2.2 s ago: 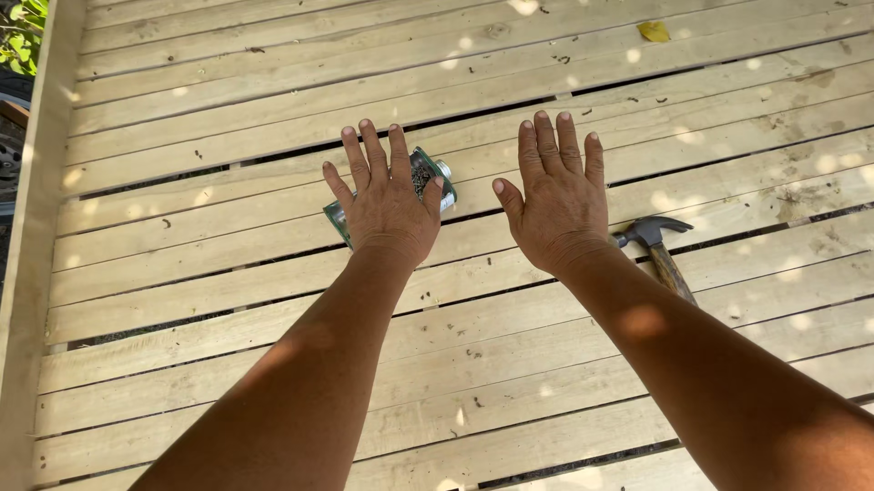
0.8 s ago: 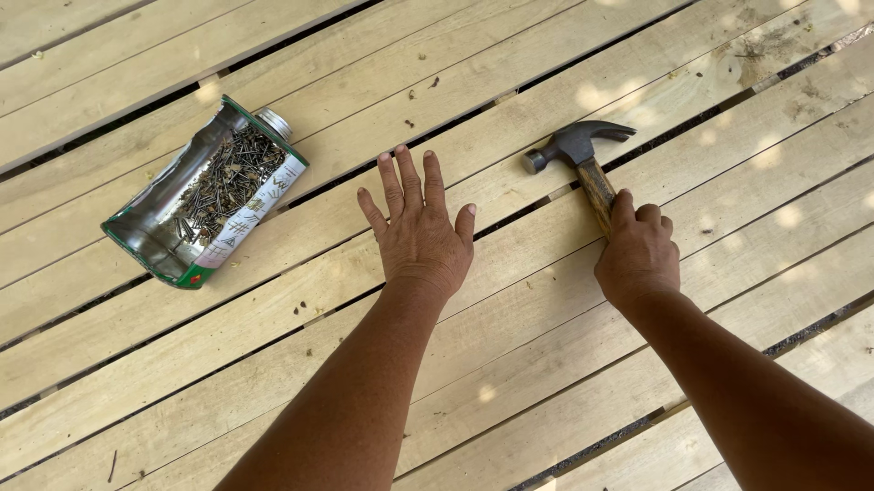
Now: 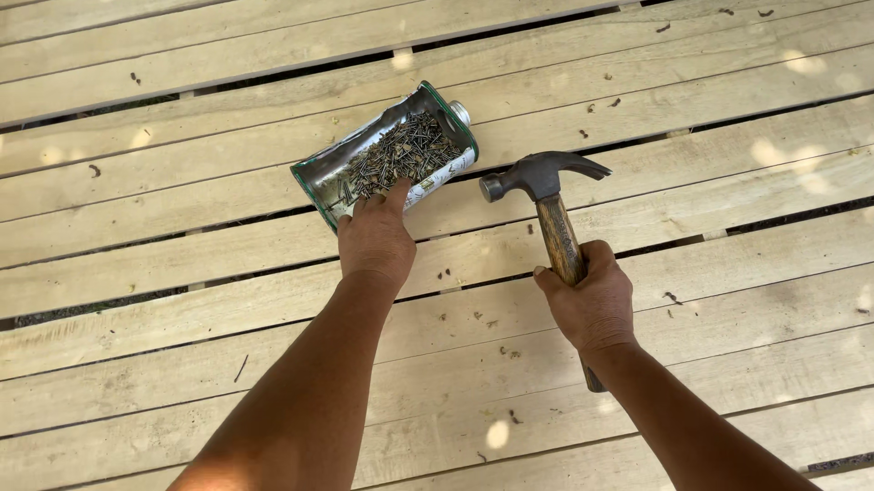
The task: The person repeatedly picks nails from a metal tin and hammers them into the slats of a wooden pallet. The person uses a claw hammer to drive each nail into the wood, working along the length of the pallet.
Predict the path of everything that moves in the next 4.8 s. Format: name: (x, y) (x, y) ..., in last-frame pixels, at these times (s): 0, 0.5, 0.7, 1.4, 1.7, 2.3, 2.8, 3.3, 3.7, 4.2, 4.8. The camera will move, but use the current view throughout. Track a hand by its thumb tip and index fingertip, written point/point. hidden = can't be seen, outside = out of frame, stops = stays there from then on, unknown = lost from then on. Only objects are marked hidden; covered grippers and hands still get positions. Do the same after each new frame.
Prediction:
claw hammer with wooden handle: (563, 248) (418, 287) (314, 332) (99, 410) (94, 449) outside outside outside outside outside outside
cut-open metal tin of nails: (386, 158) (287, 269) (195, 322) outside outside outside outside stops
left hand: (391, 227)/(405, 183) (312, 318)/(337, 280) (247, 357)/(276, 316) (108, 423)/(152, 383) (113, 472)/(160, 430) outside outside outside outside outside outside
right hand: (539, 273)/(572, 265) (428, 305)/(455, 296) (350, 341)/(381, 327) (184, 393)/(224, 399) (184, 423)/(226, 419) outside outside outside outside outside outside

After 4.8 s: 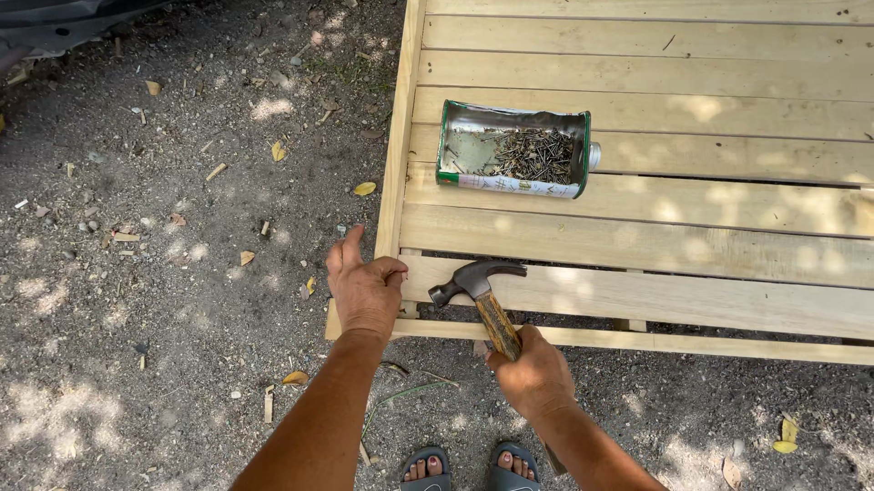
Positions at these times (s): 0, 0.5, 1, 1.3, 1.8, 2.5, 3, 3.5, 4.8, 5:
claw hammer with wooden handle: (500, 330) (495, 352) (491, 353) (489, 351) (482, 355) (467, 335) (465, 334) (461, 328) (456, 336) (486, 340)
left hand: (404, 278)/(406, 273) (413, 281)/(413, 278) (413, 272)/(416, 268) (411, 274)/(412, 272) (413, 282)/(416, 280) (415, 282)/(417, 281) (409, 280)/(413, 280) (399, 288)/(393, 239) stops
right hand: (488, 354)/(515, 349) (470, 359)/(474, 362) (461, 373)/(475, 362) (459, 374)/(473, 361) (452, 379)/(475, 356) (449, 360)/(473, 349) (448, 357)/(472, 350) (447, 349)/(469, 341) (453, 360)/(472, 351) (470, 356)/(492, 345)

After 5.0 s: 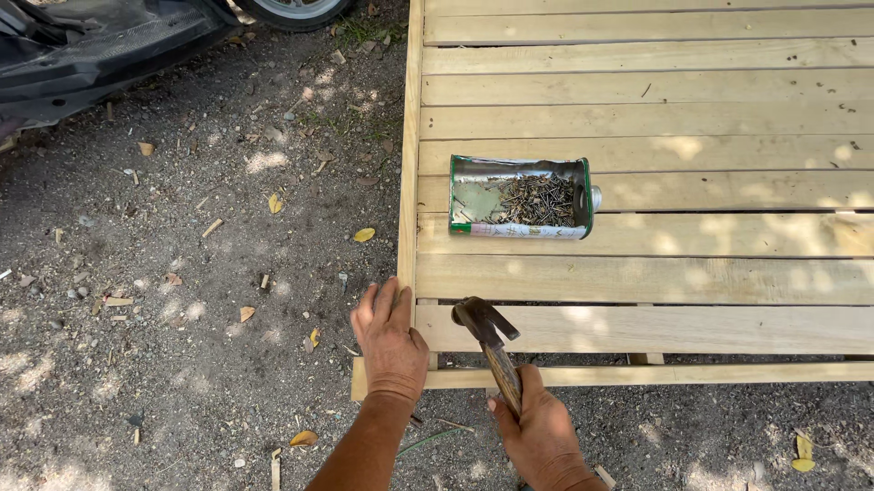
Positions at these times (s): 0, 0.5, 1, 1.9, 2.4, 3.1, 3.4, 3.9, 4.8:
claw hammer with wooden handle: (507, 379) (607, 351) (616, 338) (617, 334) (621, 331) (693, 369) (692, 383) stops
small steel nail: hidden hidden hidden (519, 227) (531, 238) (635, 330) stops
left hand: (405, 327)/(405, 286) (522, 232)/(534, 203) (498, 251)/(493, 238) (506, 233)/(509, 231) (514, 240)/(517, 230) (613, 329)/(614, 326) (607, 324)/(611, 324) (613, 326)/(615, 326) (614, 330)/(617, 330)
right hand: (493, 397)/(513, 383) (588, 369)/(609, 364) (603, 362)/(623, 358) (600, 354)/(619, 351) (603, 353)/(622, 350) (675, 391)/(693, 385) (674, 407)/(694, 399) (674, 410)/(694, 398) (674, 407)/(693, 391)

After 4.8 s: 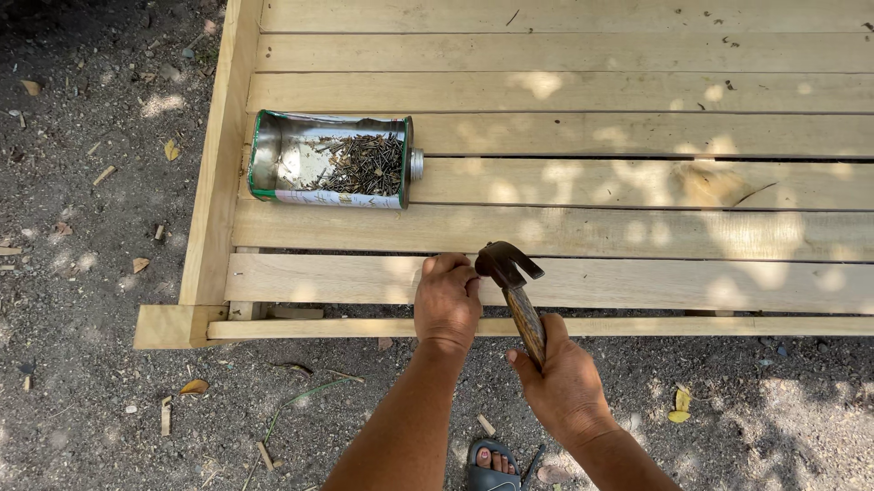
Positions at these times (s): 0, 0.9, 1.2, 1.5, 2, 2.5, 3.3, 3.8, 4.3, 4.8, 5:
claw hammer with wooden handle: (529, 329) (535, 328) (536, 327) (536, 328) (525, 318) (526, 315) (550, 276) (565, 243) stops
pale wooden slat: (560, 282) (560, 282) (560, 282) (560, 282) (560, 282) (560, 282) (560, 282) (538, 280) (529, 280) stops
left hand: (475, 279)/(479, 279) (413, 277)/(406, 255) (416, 273)/(403, 248) (416, 263)/(399, 257) (376, 308)/(400, 261) (384, 298)/(400, 263) (404, 292)/(414, 221) (405, 296)/(418, 219) (412, 294)/(420, 218) (420, 301)/(434, 254) (442, 285)/(435, 249)
right hand: (512, 355)/(537, 339) (514, 354)/(537, 344) (516, 351)/(538, 344) (516, 350)/(539, 344) (507, 340)/(529, 333) (508, 336)/(530, 329) (531, 299)/(551, 298) (470, 292)/(495, 288) (482, 284)/(496, 298) (481, 277)/(498, 294) (483, 276)/(497, 291)

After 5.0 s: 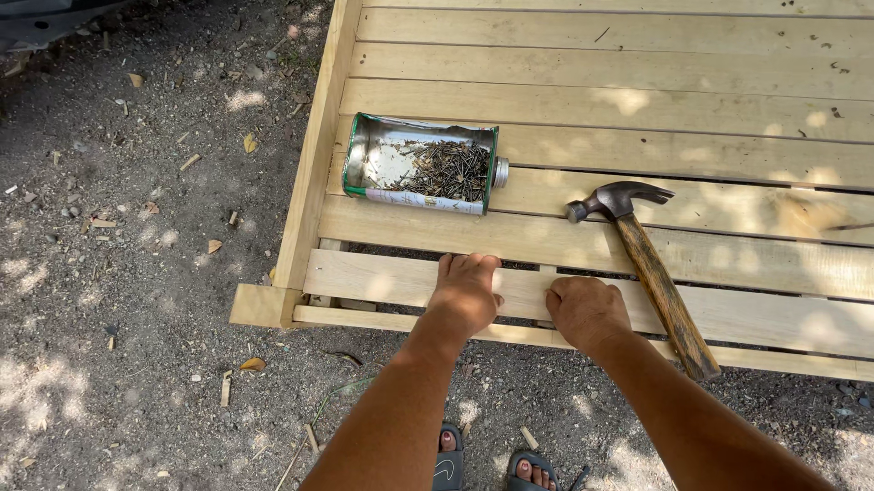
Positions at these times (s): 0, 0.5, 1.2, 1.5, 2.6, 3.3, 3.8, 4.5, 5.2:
claw hammer with wooden handle: (650, 267) (650, 267) (650, 267) (650, 267) (618, 320) (612, 372) (607, 369) (598, 367) (639, 387)
pale wooden slat: (595, 300) (603, 307) (602, 311) (603, 315) (614, 304) stops
left hand: (504, 295)/(498, 259) (519, 315)/(494, 275) (521, 292)/(501, 289) (514, 295)/(499, 291) (522, 347)/(519, 271) (520, 334)/(517, 272) (514, 336)/(519, 266) (521, 336)/(519, 273) (511, 330)/(501, 258)
right hand: (546, 290)/(558, 307) (532, 327)/(568, 284) (566, 311)/(583, 287) (568, 315)/(583, 292) (579, 326)/(590, 324) (585, 385)/(596, 400) (579, 384)/(586, 388) (572, 379)/(586, 388) (597, 389)/(608, 385)

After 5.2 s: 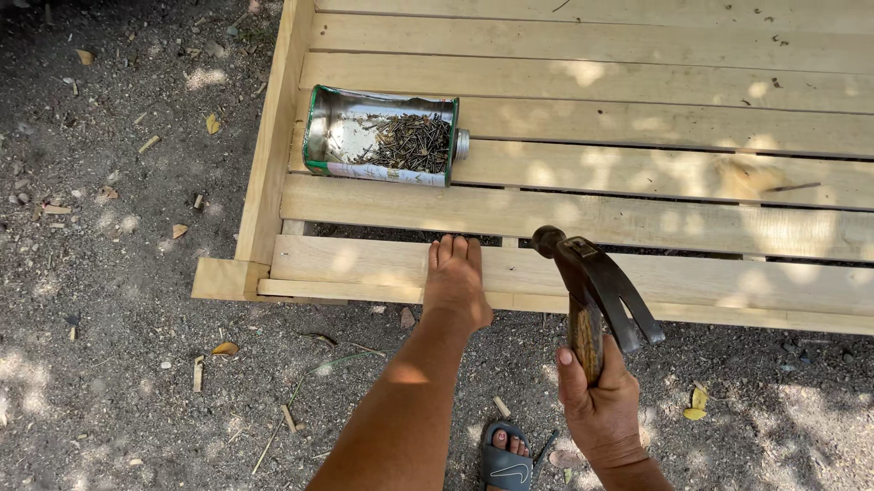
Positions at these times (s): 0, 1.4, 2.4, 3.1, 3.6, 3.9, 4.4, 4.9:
claw hammer with wooden handle: (587, 344) (552, 322) (549, 320) (427, 296) (418, 307) (426, 314) (397, 333) (388, 309)
left hand: (477, 303)/(466, 234) (473, 308)/(466, 242) (417, 297)/(414, 231) (379, 308)/(378, 235) (395, 312)/(381, 232) (331, 252)/(343, 249) (312, 256)/(323, 248) (305, 233)/(332, 202)
right hand: (555, 352)/(567, 350) (538, 336)/(550, 349) (534, 333)/(546, 349) (406, 312)/(417, 330) (398, 322)/(411, 337) (403, 330)/(414, 338) (378, 345)/(395, 356) (362, 324)/(384, 326)

